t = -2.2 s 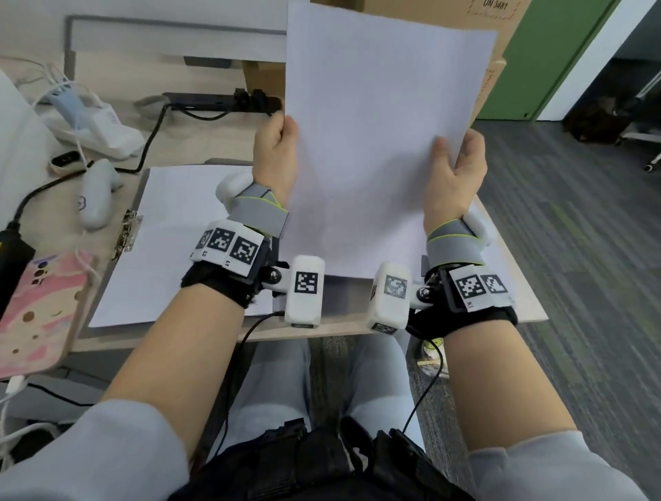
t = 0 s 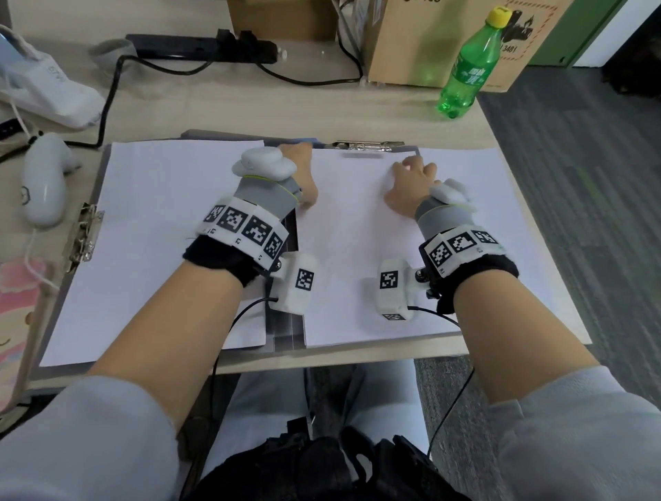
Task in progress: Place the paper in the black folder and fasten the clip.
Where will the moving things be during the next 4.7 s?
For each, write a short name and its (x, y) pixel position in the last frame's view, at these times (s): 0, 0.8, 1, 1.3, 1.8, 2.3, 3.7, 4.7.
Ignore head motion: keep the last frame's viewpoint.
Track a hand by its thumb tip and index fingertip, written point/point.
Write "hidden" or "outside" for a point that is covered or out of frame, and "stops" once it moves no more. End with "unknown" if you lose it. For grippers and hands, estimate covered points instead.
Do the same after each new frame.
white paper stack: (372, 243) (359, 244) (359, 246) (359, 247) (360, 247) (367, 236) (380, 269) (380, 269)
black translucent clip folder: (281, 248) (281, 248) (281, 248) (281, 248) (281, 248) (281, 248) (273, 246) (378, 222)
left hand: (304, 197)/(301, 168) (321, 187)/(339, 171) (318, 187)/(339, 170) (318, 187)/(337, 170) (320, 188)/(337, 171) (318, 202)/(332, 185) (26, 287)/(25, 251) (402, 239)/(408, 179)
right hand: (397, 191)/(397, 177) (351, 120)/(340, 131) (326, 114)/(327, 132) (328, 138)/(352, 124) (328, 139)/(353, 127) (356, 168)/(375, 145) (215, 270)/(236, 267) (536, 186)/(448, 174)

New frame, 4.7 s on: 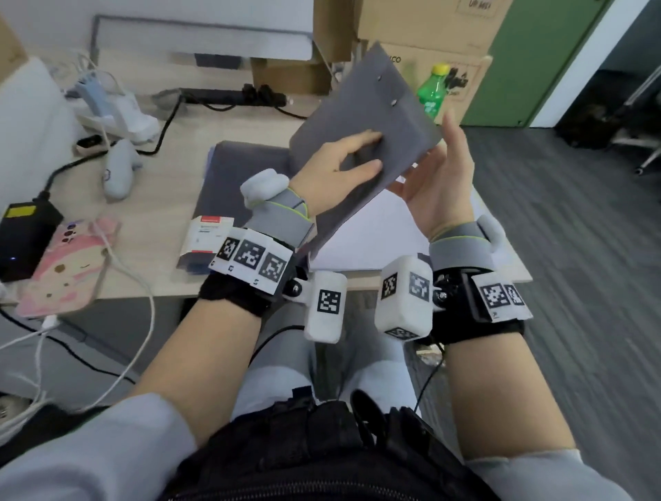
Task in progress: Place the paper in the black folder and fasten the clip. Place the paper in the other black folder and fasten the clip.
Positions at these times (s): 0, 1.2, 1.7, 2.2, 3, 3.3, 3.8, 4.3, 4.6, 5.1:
black translucent clip folder: (362, 165) (364, 202) (364, 202) (364, 202) (364, 202) (364, 202) (362, 227) (290, 216) (275, 227) (264, 206)
black translucent clip folder: (238, 196) (238, 196) (233, 193) (182, 120) (353, 147) (367, 198) (365, 181) (278, 176) (259, 191) (302, 146)
left hand: (375, 164)/(377, 134) (272, 193)/(261, 173) (237, 213)/(207, 202) (203, 138)/(194, 115) (304, 163)/(306, 158) (327, 202)/(317, 212) (322, 188)/(314, 180) (236, 188)/(233, 180) (226, 191)/(223, 197) (245, 162)/(244, 155)
right hand: (440, 116)/(397, 120) (340, 200)/(336, 190) (303, 217)/(315, 192) (308, 197)/(319, 186) (417, 184)/(429, 185) (426, 218)/(436, 221) (420, 207)/(436, 213) (344, 197)/(361, 205) (328, 212)/(341, 228) (386, 177)/(392, 174)

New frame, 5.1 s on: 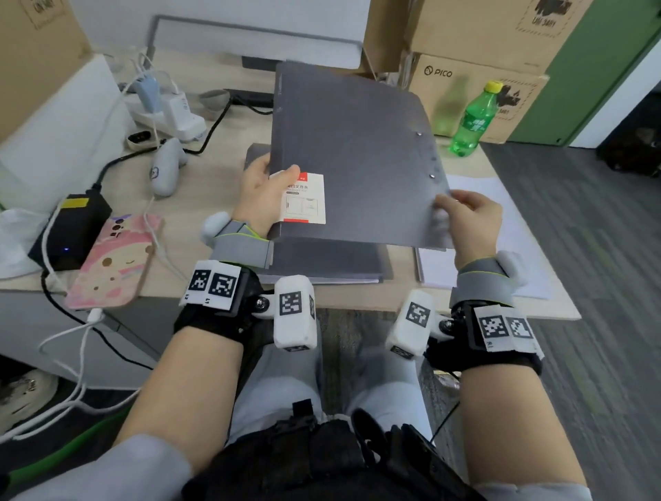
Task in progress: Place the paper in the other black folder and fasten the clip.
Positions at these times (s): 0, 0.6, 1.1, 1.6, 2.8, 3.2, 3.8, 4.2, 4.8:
black translucent clip folder: (356, 160) (424, 215) (434, 200) (375, 218) (349, 221) stops
left hand: (296, 172)/(297, 165) (371, 216)/(355, 210) (381, 239)/(370, 234) (329, 115)/(350, 141) (208, 205)/(208, 210) (208, 192)/(206, 204) (221, 152)/(223, 168) (246, 149)/(250, 149) (398, 201)/(399, 200)
right hand: (436, 198)/(442, 194) (509, 247)/(515, 237) (487, 185)/(494, 170) (324, 162)/(348, 119) (258, 195)/(257, 190) (261, 197)/(259, 193) (265, 195)/(261, 192) (277, 189)/(274, 187) (417, 216)/(417, 214)

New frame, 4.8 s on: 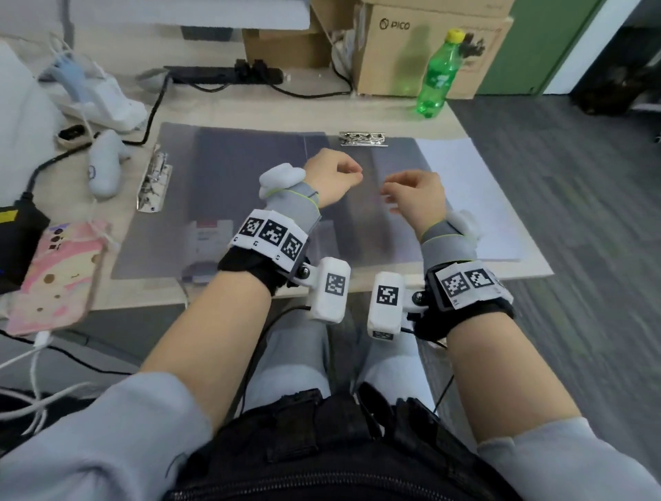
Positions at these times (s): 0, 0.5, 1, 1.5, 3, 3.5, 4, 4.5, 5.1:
white paper stack: (460, 191) (460, 191) (460, 191) (460, 191) (448, 196) (451, 182) (454, 106) (399, 107) (347, 89)
left hand: (360, 176)/(363, 174) (419, 215)/(421, 197) (421, 225)/(420, 204) (422, 226)/(421, 204) (421, 225)/(420, 204) (408, 226)/(410, 205) (409, 215)/(412, 208) (352, 123)/(358, 116) (282, 84)/(275, 53)
right hand: (382, 190)/(381, 188) (501, 240)/(517, 236) (500, 237)/(520, 229) (503, 238)/(514, 230) (498, 222)/(504, 222) (492, 211)/(483, 215) (555, 178)/(541, 144) (496, 150)/(479, 148) (392, 139)/(395, 128)

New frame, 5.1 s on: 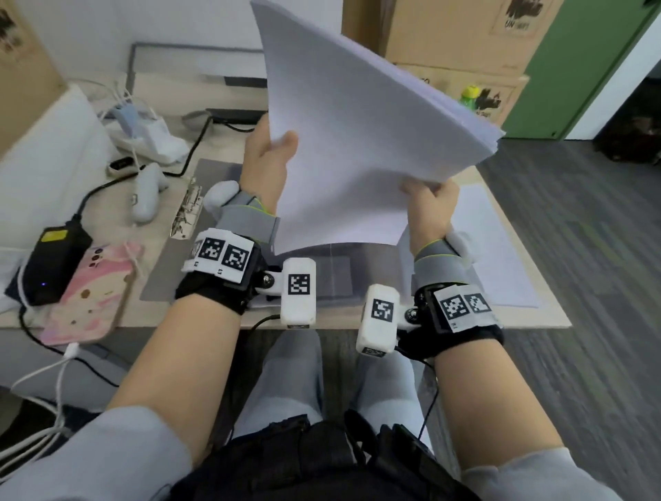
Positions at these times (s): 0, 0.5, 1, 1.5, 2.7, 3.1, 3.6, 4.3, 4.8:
white paper stack: (362, 134) (352, 125) (355, 128) (311, 128) (261, 218) (257, 220) (256, 225) stops
left hand: (300, 136)/(296, 109) (278, 105)/(285, 120) (279, 128)/(284, 136) (240, 144)/(238, 134) (171, 235)/(177, 220) (173, 231)/(181, 216) (177, 241)/(185, 223) (182, 242)/(182, 208) (181, 244)/(183, 207)
right hand: (400, 184)/(402, 175) (388, 176)/(393, 166) (380, 184)/(384, 175) (354, 164)/(352, 156) (308, 229)/(305, 228) (301, 229)/(300, 229) (290, 225)/(306, 218) (249, 223)/(285, 199) (287, 212)/(311, 201)

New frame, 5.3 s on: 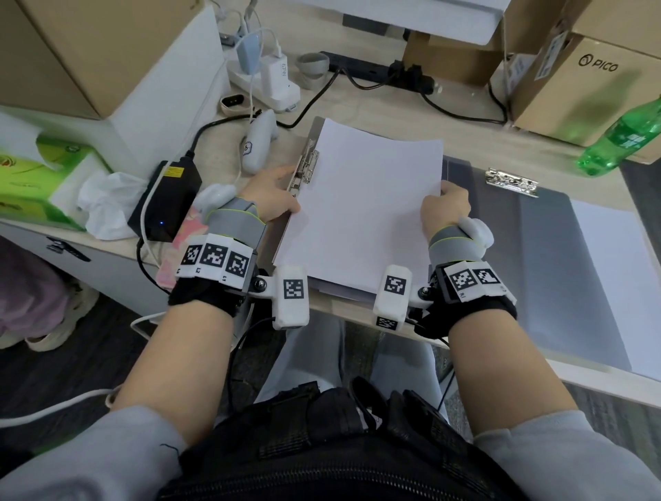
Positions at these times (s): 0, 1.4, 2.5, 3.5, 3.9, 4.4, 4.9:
left hand: (294, 208)/(300, 170) (308, 169)/(310, 173) (291, 198)/(297, 190) (477, 201)/(477, 196) (497, 169)/(488, 180) (484, 177)/(486, 174) (507, 157)/(510, 156)
right hand: (437, 206)/(432, 201) (322, 214)/(346, 169) (336, 212)/(355, 175) (526, 227)/(528, 221) (530, 222)/(549, 223) (527, 216)/(554, 219) (524, 215)/(550, 220)

